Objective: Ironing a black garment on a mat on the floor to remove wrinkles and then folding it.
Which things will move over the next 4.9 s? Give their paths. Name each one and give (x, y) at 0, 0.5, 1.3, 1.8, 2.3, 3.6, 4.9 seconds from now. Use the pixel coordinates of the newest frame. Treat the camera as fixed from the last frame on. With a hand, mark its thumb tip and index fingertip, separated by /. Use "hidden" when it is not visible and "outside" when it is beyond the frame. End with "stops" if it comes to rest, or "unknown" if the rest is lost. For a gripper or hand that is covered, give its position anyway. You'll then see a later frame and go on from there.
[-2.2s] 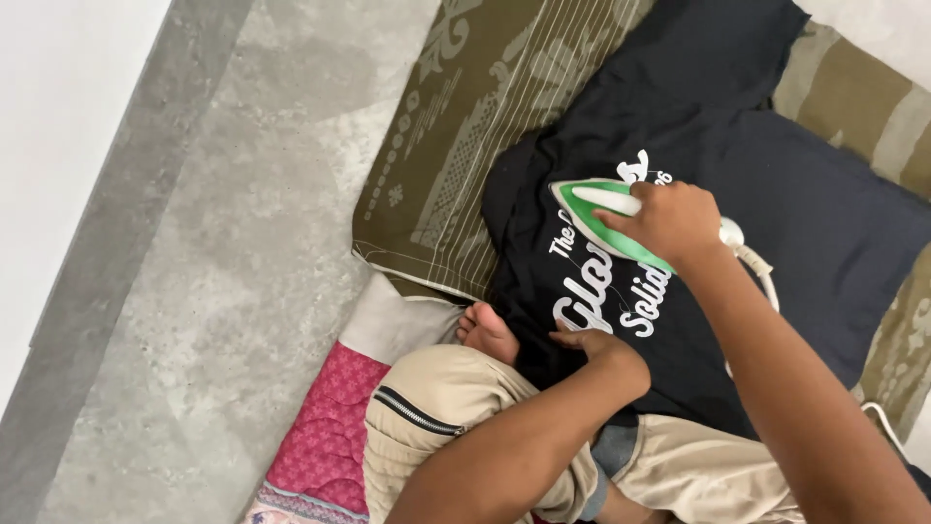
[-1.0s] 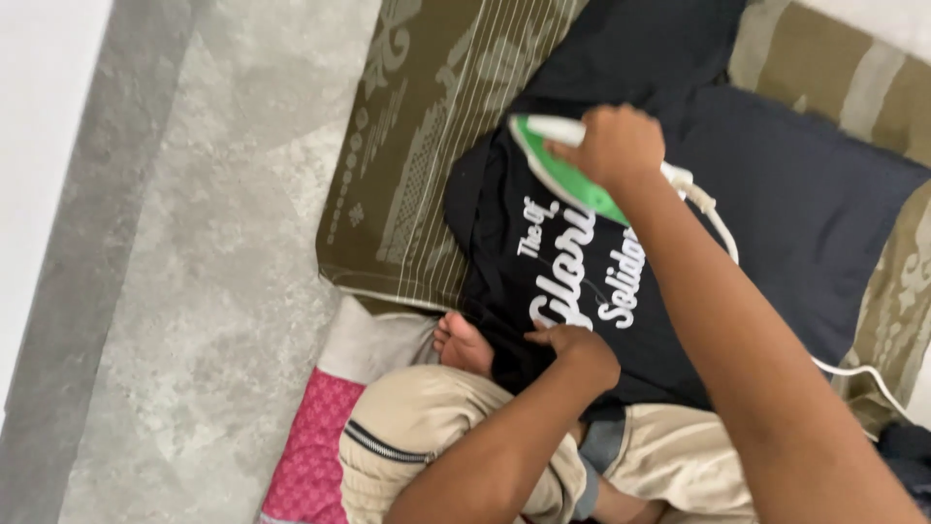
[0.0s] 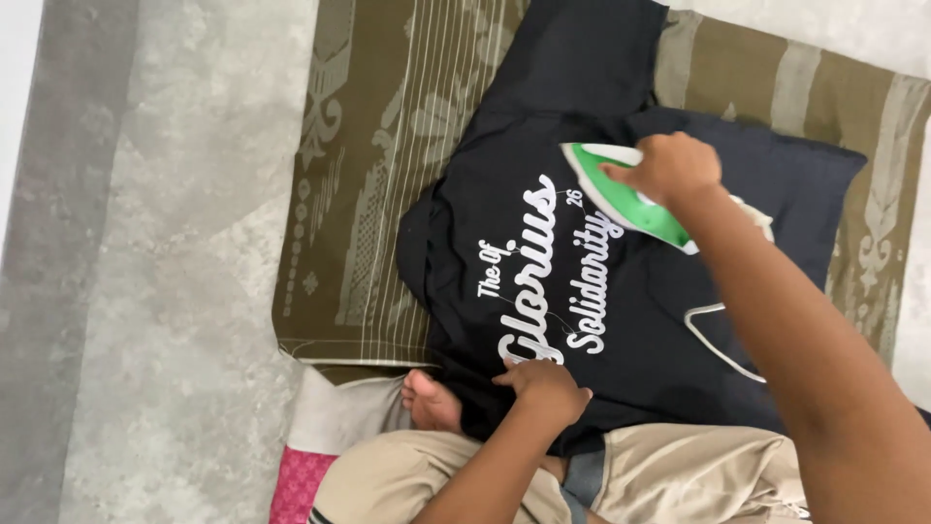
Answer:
green and white iron: (646, 194) (678, 182) (843, 212) (821, 214) (745, 200) (812, 220) (827, 225)
left hand: (588, 393)/(541, 369) (595, 307)/(567, 270) (595, 272)/(589, 234) (598, 273)/(591, 234) (596, 274)/(590, 233) (604, 270)/(599, 230) (592, 270)/(583, 230)
right hand: (598, 167)/(642, 163) (642, 160)/(675, 162) (821, 176)/(857, 189) (781, 203)/(809, 190) (701, 210)/(719, 190) (799, 169)/(826, 194) (780, 213)/(800, 221)

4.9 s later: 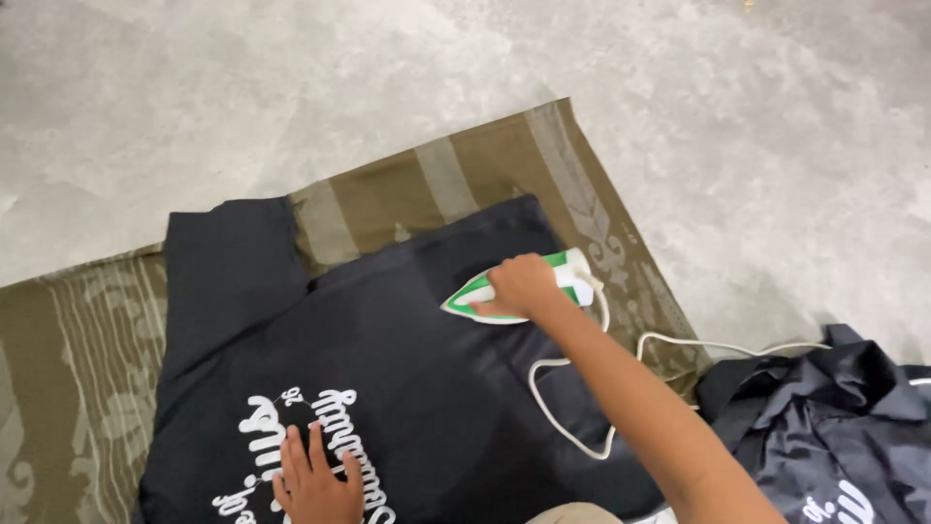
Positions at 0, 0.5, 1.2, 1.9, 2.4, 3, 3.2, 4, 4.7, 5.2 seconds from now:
green and white iron: (521, 288) (511, 283) (506, 258) (473, 351) (419, 340) (316, 334) (279, 348) (230, 371) (342, 327) (522, 279)
right hand: (469, 308)/(505, 291) (461, 300)/(495, 284) (453, 274)/(490, 260) (430, 387)/(471, 362) (371, 366)/(415, 341) (260, 353)/(312, 329) (219, 367)/(267, 350) (151, 409)/(205, 364) (276, 343)/(317, 313) (472, 275)/(513, 261)

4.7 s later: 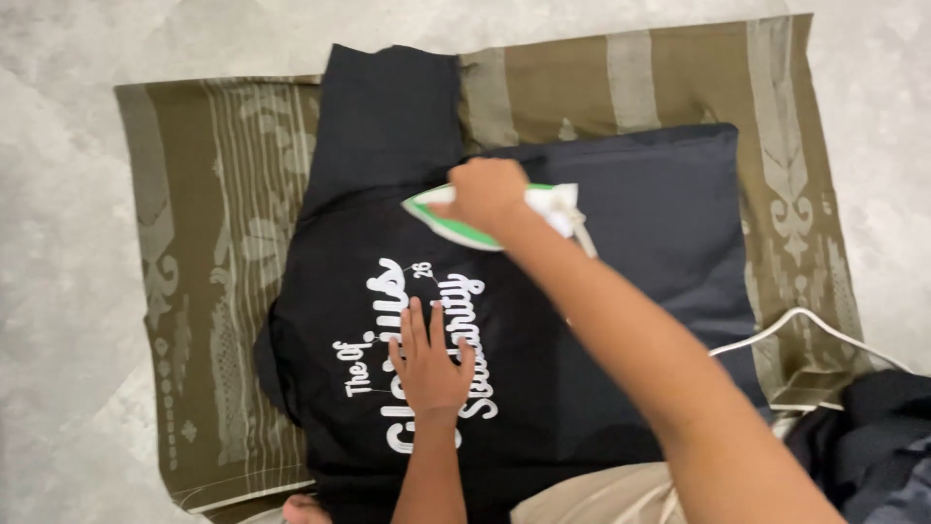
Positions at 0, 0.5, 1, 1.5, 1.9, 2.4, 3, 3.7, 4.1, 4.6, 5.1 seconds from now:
green and white iron: (492, 213) (707, 211) (746, 227) (857, 270) (874, 248) (880, 251) (862, 257) stops
black shirt with white lettering: (502, 313) (502, 313) (502, 313) (502, 313) (502, 313) (502, 313) (503, 283) (509, 315) (511, 352) (515, 318) (493, 326)
left hand: (462, 342)/(438, 304) (459, 339)/(438, 303) (459, 338)/(437, 304) (461, 336)/(439, 301) (461, 334)/(439, 301) (460, 338)/(440, 297) (339, 379)/(308, 369) (312, 489)/(308, 445) outside outside/(313, 450) (258, 434)/(262, 404)
right hand: (428, 209)/(468, 192) (654, 192)/(694, 191) (723, 213)/(766, 231) (905, 299)/(875, 307) (927, 283)/(872, 284) (909, 286)/(916, 278) (569, 450)/(576, 419) (570, 455)/(582, 423) (571, 475)/(582, 448) (526, 409)/(517, 396) (717, 479)/(678, 456)

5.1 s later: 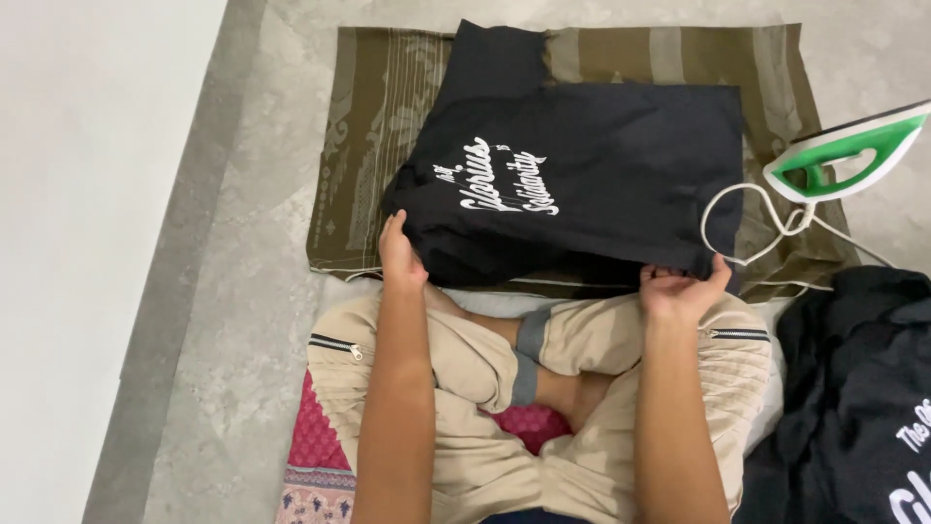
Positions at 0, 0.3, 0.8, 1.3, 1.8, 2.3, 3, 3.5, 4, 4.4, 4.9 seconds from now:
black shirt with white lettering: (564, 175) (566, 172) (570, 224) (573, 258) (572, 254) (571, 258) (557, 263) (564, 263) (572, 270) (574, 261) (574, 261)
left hand: (401, 209)/(399, 207) (387, 199)/(377, 198) (367, 226)/(373, 216) (432, 283)/(394, 251) (562, 308)/(543, 290) (565, 304)/(542, 293) (567, 303)/(544, 293) (571, 304)/(549, 291) (729, 325)/(737, 284) (728, 334)/(729, 301) (715, 231)/(711, 229)
right hand: (719, 247)/(694, 258) (738, 251)/(729, 255) (783, 348)/(753, 342) (749, 409)/(739, 444) (703, 294)/(713, 271) (757, 289)/(744, 303) (780, 308)/(768, 299) (802, 309)/(809, 301) (752, 263)/(757, 259) (731, 273)/(700, 275) (830, 210)/(850, 210)

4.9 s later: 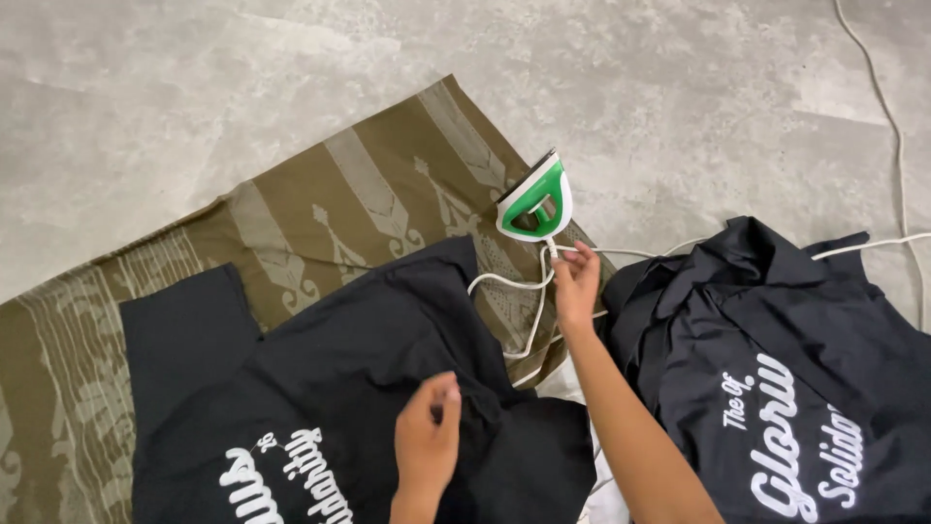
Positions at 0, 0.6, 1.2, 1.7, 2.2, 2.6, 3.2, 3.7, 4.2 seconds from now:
green and white iron: (537, 201) (529, 205) (511, 212) (320, 342) (216, 376) (202, 379) (189, 376) (177, 362) (171, 357)
left hand: (452, 390)/(454, 377) (468, 362)/(474, 365) (349, 408)/(354, 392) (249, 491)/(216, 488) (247, 502)/(194, 500) stops
right hand: (557, 260)/(574, 245) (538, 225)/(567, 217) (534, 245)/(535, 231) (353, 326)/(333, 318) (217, 398)/(226, 362) (187, 388)/(209, 355) (169, 392)/(201, 358) (159, 381)/(189, 343) (151, 369)/(184, 335)

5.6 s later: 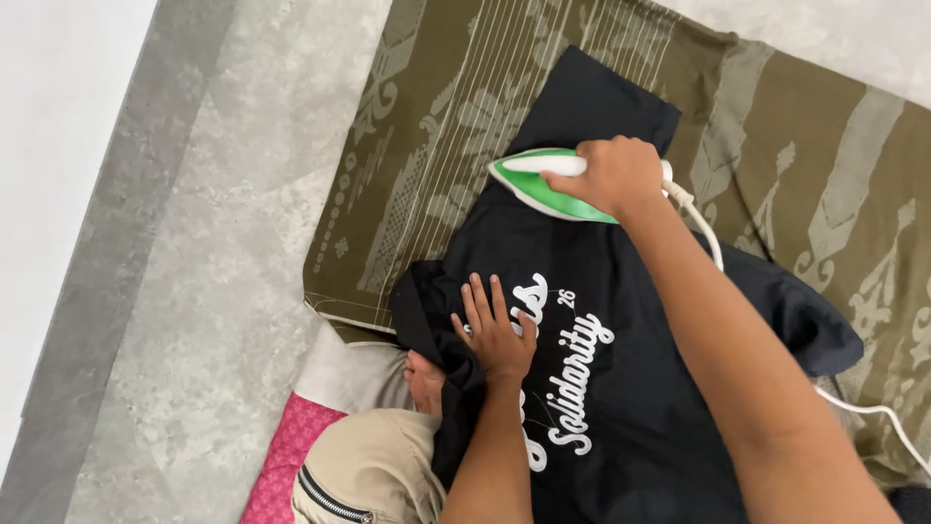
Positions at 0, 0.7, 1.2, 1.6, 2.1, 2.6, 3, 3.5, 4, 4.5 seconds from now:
green and white iron: (576, 183) (626, 183) (640, 158) (648, 148) (630, 165) (637, 142) (639, 136) (619, 129) stops
right hand: (546, 184)/(580, 166) (598, 172)/(632, 166) (616, 139)/(655, 136) (631, 112)/(674, 124) (603, 148)/(648, 142) (622, 102)/(661, 131) (625, 95)/(662, 126) (602, 89)/(642, 118) (605, 74)/(644, 105) (607, 84)/(644, 108)

